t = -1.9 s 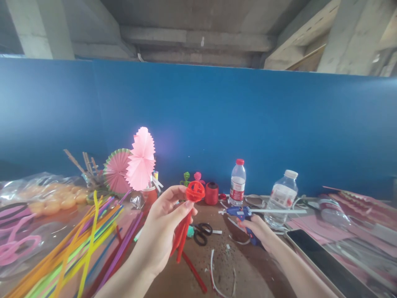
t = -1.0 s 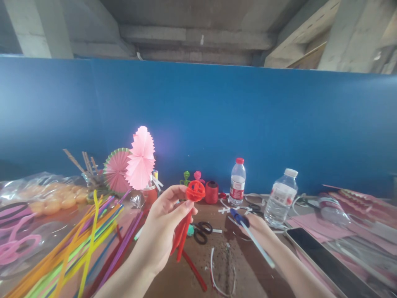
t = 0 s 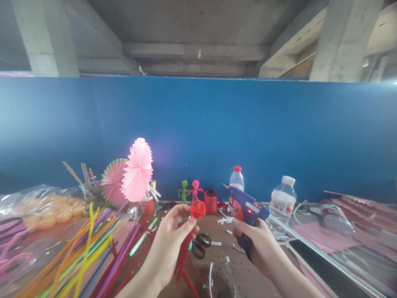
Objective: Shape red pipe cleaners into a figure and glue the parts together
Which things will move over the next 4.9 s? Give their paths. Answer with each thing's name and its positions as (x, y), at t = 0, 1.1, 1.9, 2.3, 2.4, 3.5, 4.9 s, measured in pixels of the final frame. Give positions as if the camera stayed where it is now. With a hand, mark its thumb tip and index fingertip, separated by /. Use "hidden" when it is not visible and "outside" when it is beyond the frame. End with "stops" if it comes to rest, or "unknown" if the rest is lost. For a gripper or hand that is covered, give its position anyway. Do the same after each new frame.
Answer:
red pipe cleaner figure: (195, 218) (204, 232) (203, 232) (203, 232) (204, 232) (212, 230) (221, 234)
blue hot glue gun: (248, 210) (229, 234) (241, 238) (242, 239) (244, 239) (264, 241) (264, 241)
left hand: (198, 215)/(194, 212) (202, 219)/(207, 227) (203, 223)/(202, 228) (203, 223)/(201, 228) (205, 225)/(202, 229) (208, 236)/(211, 225) (218, 239)/(216, 238)
right hand: (233, 217)/(240, 226) (243, 243)/(232, 226) (246, 239)/(244, 228) (259, 244)/(243, 222) (260, 242)/(243, 221) (227, 238)/(224, 248) (223, 241)/(225, 226)

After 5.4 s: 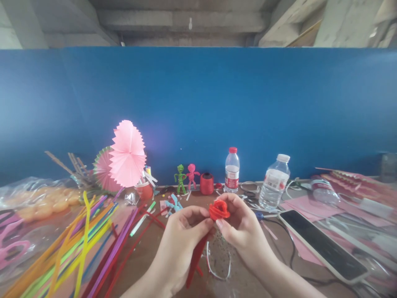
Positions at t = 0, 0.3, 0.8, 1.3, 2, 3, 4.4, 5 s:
red pipe cleaner figure: (216, 214) (217, 214) (218, 217) (220, 221) (215, 216) (216, 218) (213, 227) (213, 224)
left hand: (216, 219)/(212, 218) (214, 219)/(211, 219) (217, 223)/(210, 224) (216, 221)/(208, 225) (204, 222)/(211, 225) (206, 226)/(213, 227) (213, 224)/(206, 231) (212, 218)/(211, 221)
right hand: (217, 219)/(220, 205) (217, 222)/(220, 202) (215, 224)/(220, 201) (220, 232)/(212, 205) (217, 226)/(210, 206) (213, 227)/(215, 214) (209, 244)/(205, 220) (217, 234)/(207, 213)

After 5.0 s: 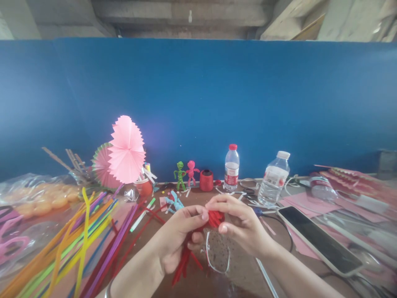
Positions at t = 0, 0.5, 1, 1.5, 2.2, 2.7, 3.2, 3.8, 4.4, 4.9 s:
red pipe cleaner figure: (213, 220) (213, 220) (216, 215) (214, 211) (212, 214) stops
left hand: (213, 214)/(211, 217) (211, 213)/(207, 221) (210, 214)/(211, 210) (205, 219)/(212, 209) (208, 220)/(208, 225) (211, 218)/(209, 214) (210, 214)/(208, 210) (205, 219)/(217, 210) (206, 223)/(211, 213) (205, 221)/(211, 219)
right hand: (217, 230)/(207, 209) (216, 229)/(210, 213) (216, 223)/(212, 207) (212, 218)/(210, 202) (214, 222)/(209, 204) (214, 224)/(208, 210) (212, 223)/(210, 211) (217, 227)/(214, 202) (211, 218)/(204, 207) (208, 221)/(205, 213)

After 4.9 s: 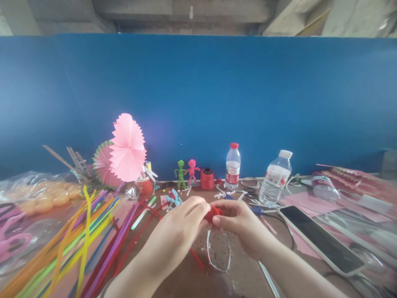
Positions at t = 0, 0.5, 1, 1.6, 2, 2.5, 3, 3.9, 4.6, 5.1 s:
red pipe cleaner figure: (212, 215) (213, 212) (213, 213) (214, 216) (212, 214) (213, 212) (212, 217) (214, 218) (214, 221) (215, 223)
left hand: (207, 219)/(212, 218) (203, 213)/(208, 214) (202, 214)/(207, 220) (207, 215)/(209, 223) (207, 215)/(207, 221) (212, 218)/(209, 212) (210, 225)/(210, 219) (207, 223)/(214, 221) (199, 232)/(210, 228) (200, 234)/(209, 232)
right hand: (209, 220)/(206, 212) (209, 224)/(207, 204) (209, 225)/(208, 207) (211, 224)/(208, 211) (213, 216)/(208, 209) (213, 221)/(213, 201) (213, 225)/(212, 212) (218, 218)/(219, 202) (212, 231)/(204, 211) (213, 230)/(205, 213)

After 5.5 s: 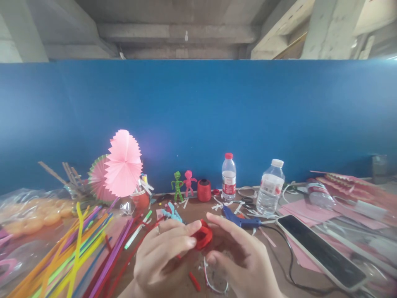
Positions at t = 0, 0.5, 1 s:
left hand: (196, 242)/(195, 243) (201, 242)/(197, 234) (203, 241)/(200, 233)
right hand: (207, 257)/(209, 219) (213, 239)/(210, 230) (211, 237)/(213, 231)

